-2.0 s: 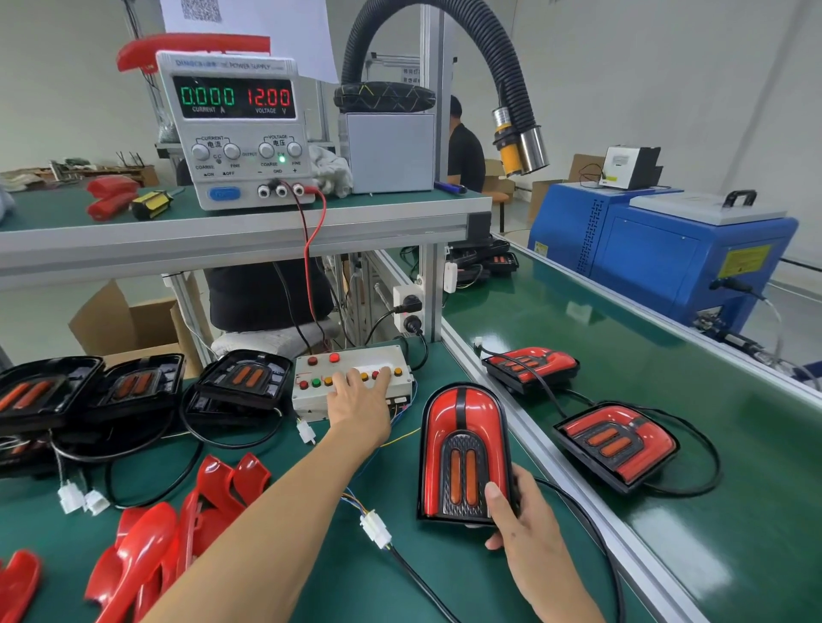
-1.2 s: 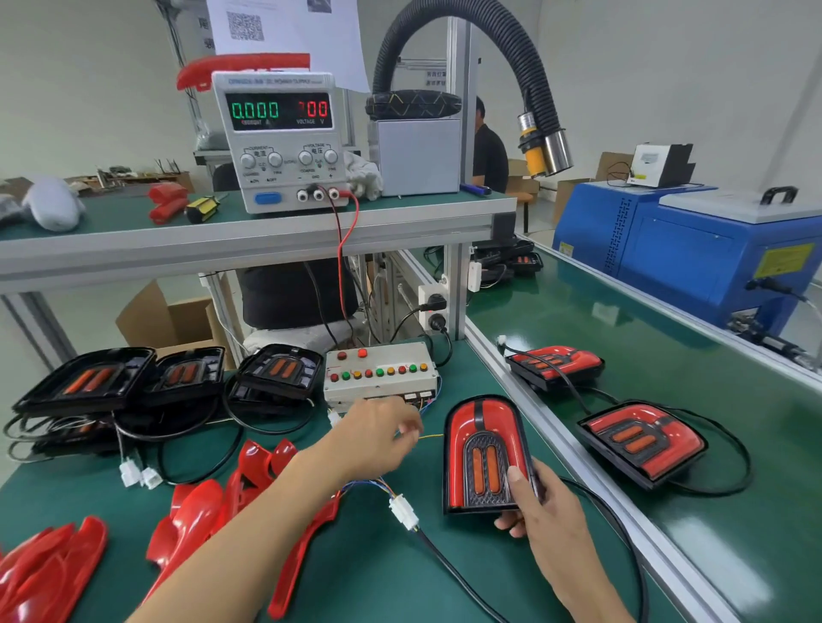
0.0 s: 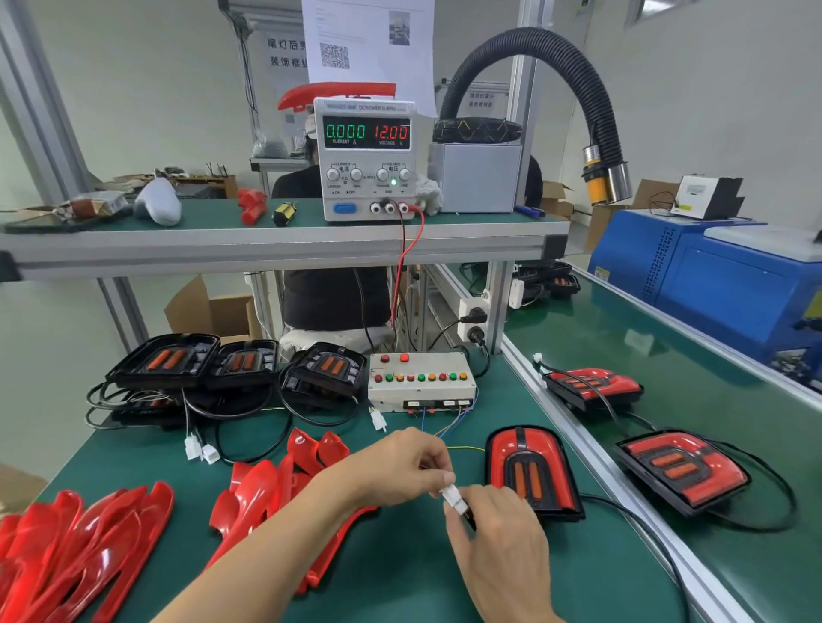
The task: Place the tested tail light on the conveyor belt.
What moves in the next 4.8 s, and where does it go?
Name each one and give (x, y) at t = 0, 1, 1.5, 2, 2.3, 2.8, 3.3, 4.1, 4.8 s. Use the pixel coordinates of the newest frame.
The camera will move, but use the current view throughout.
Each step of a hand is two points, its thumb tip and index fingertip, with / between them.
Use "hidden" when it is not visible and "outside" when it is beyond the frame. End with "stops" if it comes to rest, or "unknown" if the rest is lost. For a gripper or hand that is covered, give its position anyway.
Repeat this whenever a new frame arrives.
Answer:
white test connector with colored wires: (450, 493) (448, 504) (450, 502) (445, 506) (446, 523) stops
left hand: (450, 477)/(447, 485) (437, 489)/(433, 494) (439, 493)/(444, 475) (438, 487)/(422, 490) (440, 499)/(421, 504) (442, 490)/(430, 480) (451, 399)/(455, 377) (442, 406)/(457, 383) (440, 405)/(456, 385)
right hand: (451, 520)/(461, 511) (450, 514)/(473, 522) (447, 516)/(463, 519) (444, 525)/(467, 524) (445, 542)/(470, 544) (601, 484)/(600, 499) (574, 484)/(561, 491) (574, 497)/(552, 496) (574, 494)/(552, 493)

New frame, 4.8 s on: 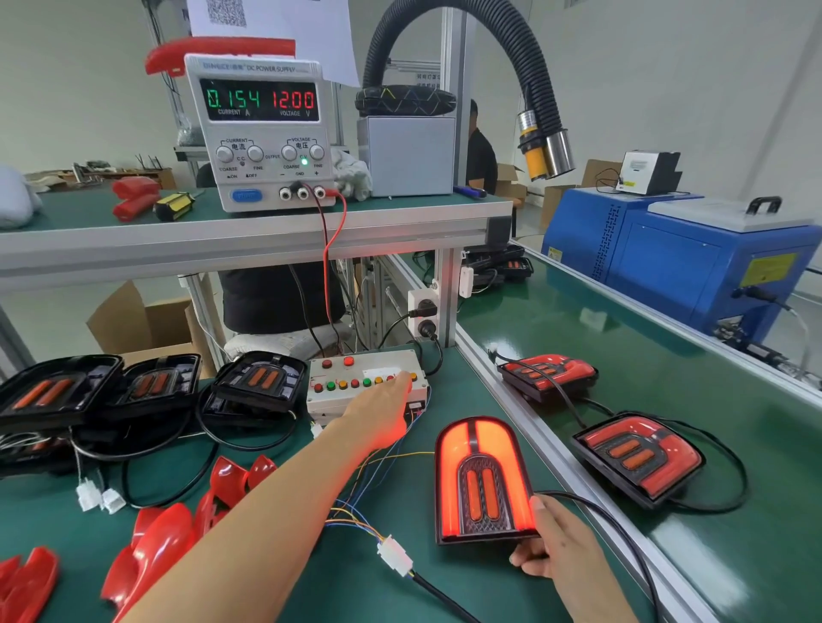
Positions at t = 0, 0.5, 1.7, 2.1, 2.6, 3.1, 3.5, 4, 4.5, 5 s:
red and black tail light: (484, 482) (482, 482) (485, 486) (485, 486) (485, 486) (488, 483) (551, 454) outside (752, 500) (617, 548)
white test connector with colored wires: (389, 550) (389, 550) (386, 558) (361, 582) (387, 563) hidden hidden hidden (409, 583) (409, 583)
left hand: (387, 412)/(404, 388) (357, 539)/(398, 508) (367, 559)/(366, 547) (337, 575)/(345, 568) (410, 567)/(386, 554) (430, 502)/(443, 512) (451, 450)/(478, 471) (514, 520)/(541, 539) (527, 562)/(553, 589) (570, 481)/(607, 515)
right hand: (532, 501)/(509, 503) (534, 492)/(507, 505) (399, 607)/(419, 591) outside/(475, 584) outside (510, 476)/(526, 501) (603, 473)/(601, 507) outside (799, 522)/(797, 556) (753, 589)/(705, 543)

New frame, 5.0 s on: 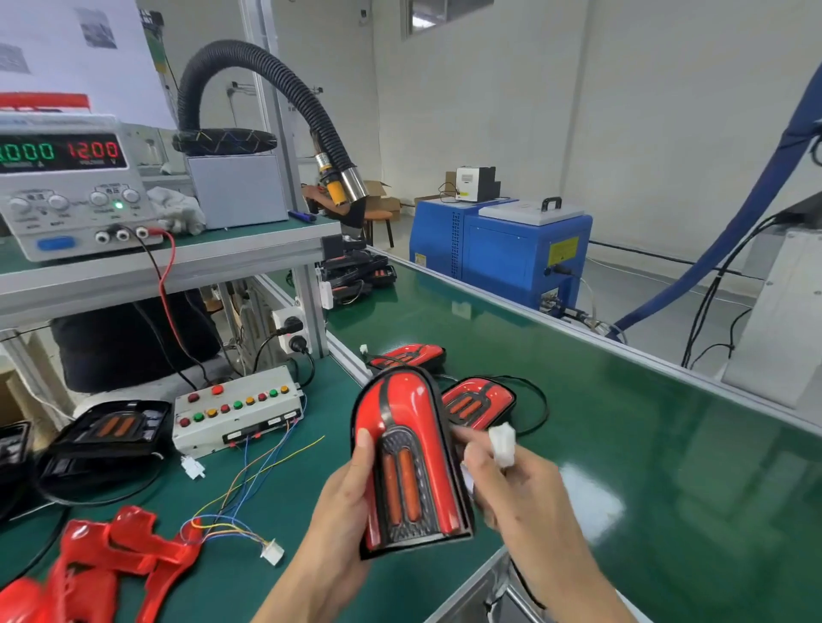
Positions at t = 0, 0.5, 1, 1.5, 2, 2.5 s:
red and black tail light: (407, 462) (339, 438) (341, 450) (392, 483) (550, 441) (534, 438)
left hand: (376, 428)/(416, 448) (299, 407)/(351, 417) (307, 420)/(346, 435) (375, 444)/(367, 488) (398, 444)/(409, 460) (403, 453)/(425, 469)
right hand: (463, 454)/(444, 437) (396, 404)/(357, 413) (380, 397)/(380, 436) (419, 452)/(392, 462) (572, 424)/(562, 440) (549, 419)/(559, 447)

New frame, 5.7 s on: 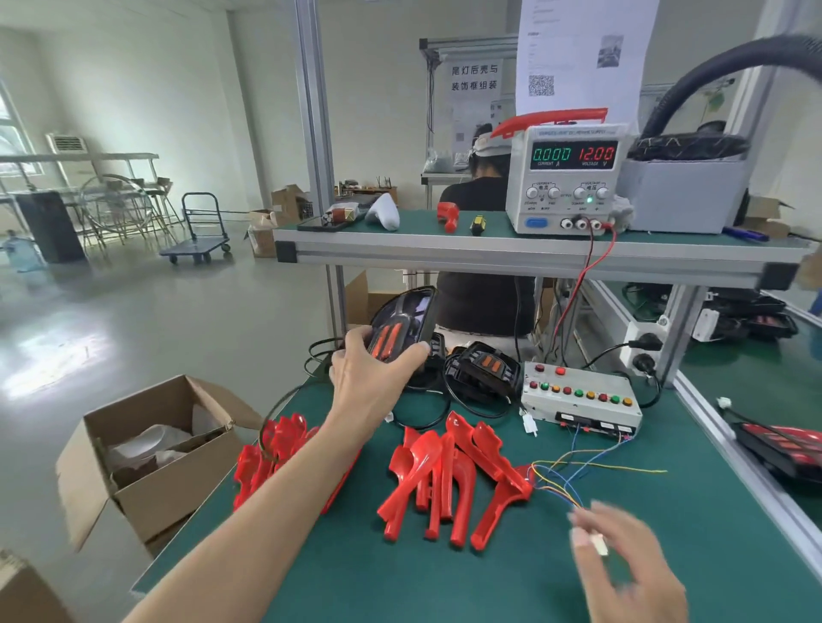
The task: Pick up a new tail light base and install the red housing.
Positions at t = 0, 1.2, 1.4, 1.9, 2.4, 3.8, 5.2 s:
black tail light base with cable: (398, 330) (471, 411) (472, 414) (521, 431) (575, 521) (566, 522) (556, 523)
red curved housing piece: hidden (311, 499) (311, 499) (311, 499) (311, 499) (327, 461) (541, 487)
left hand: (423, 347)/(376, 327) (272, 474)/(276, 468) (274, 467)/(271, 472) (377, 399)/(378, 403) (495, 522)/(495, 525) (355, 471)/(340, 483) (532, 472)/(520, 476)
right hand: (578, 532)/(561, 510) (509, 419)/(464, 434) (512, 421)/(466, 435) (572, 445)/(516, 434) (610, 536)/(568, 541) (602, 540)/(560, 541) (595, 547)/(564, 540)

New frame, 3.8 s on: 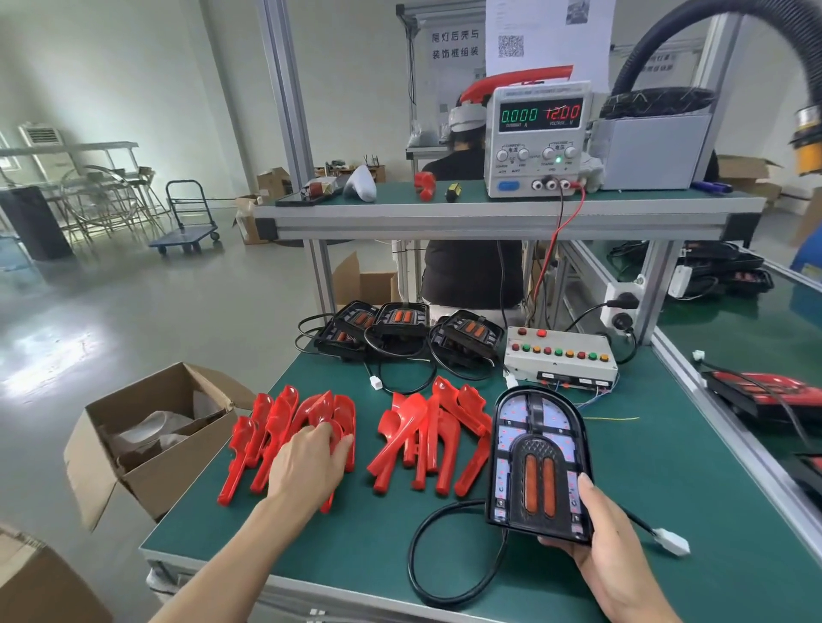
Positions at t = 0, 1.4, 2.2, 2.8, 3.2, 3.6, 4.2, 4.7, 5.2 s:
black tail light base with cable: (539, 465) (532, 468) (534, 467) (536, 467) (538, 471) (537, 465) (556, 438) (556, 447) (553, 446)
red curved housing piece: (315, 424) (509, 429) (515, 430) (516, 430) (510, 457) (505, 453) (524, 436) (519, 444) (514, 443)
left hand: (344, 433)/(330, 445) (504, 420)/(495, 425) (513, 422)/(495, 443) (514, 421)/(496, 440) (517, 438)/(506, 444) (510, 439)/(514, 440) (526, 421)/(531, 418) (495, 394)/(536, 407) (492, 398)/(530, 407)
right hand: (572, 479)/(534, 482) (566, 486)/(540, 483) (571, 481)/(535, 480) (574, 479)/(535, 478) (576, 481)/(534, 483) (583, 480)/(546, 468) (537, 477)/(533, 461) (531, 499)/(538, 477) (526, 506)/(533, 479)

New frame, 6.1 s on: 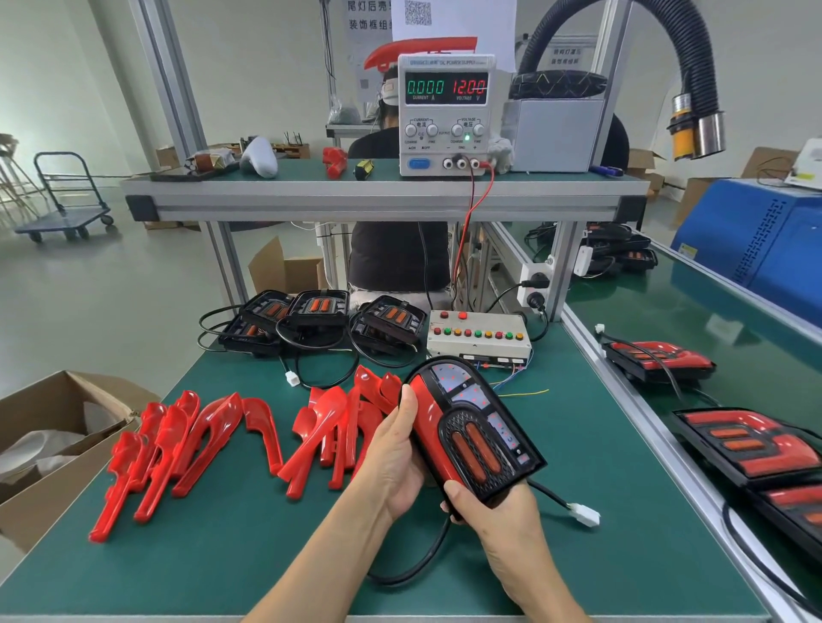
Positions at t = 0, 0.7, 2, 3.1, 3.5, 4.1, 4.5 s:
black tail light base with cable: (474, 430) (473, 430) (472, 426) hidden hidden (452, 455) (451, 458)
red curved housing piece: (433, 433) (432, 433) (435, 429) hidden hidden (419, 451) (422, 452)
red curved housing piece: (316, 432) (316, 432) (316, 432) (316, 432) (318, 424) (456, 370) (467, 416)
left hand: (414, 384)/(446, 391) (425, 396)/(454, 396) (452, 423)/(446, 405) unknown
right hand: (442, 490)/(451, 463) (449, 488)/(454, 454) (455, 487)/(468, 454) (319, 421)/(329, 442) (311, 442)/(319, 428) (456, 398)/(476, 418) (471, 431)/(492, 453)

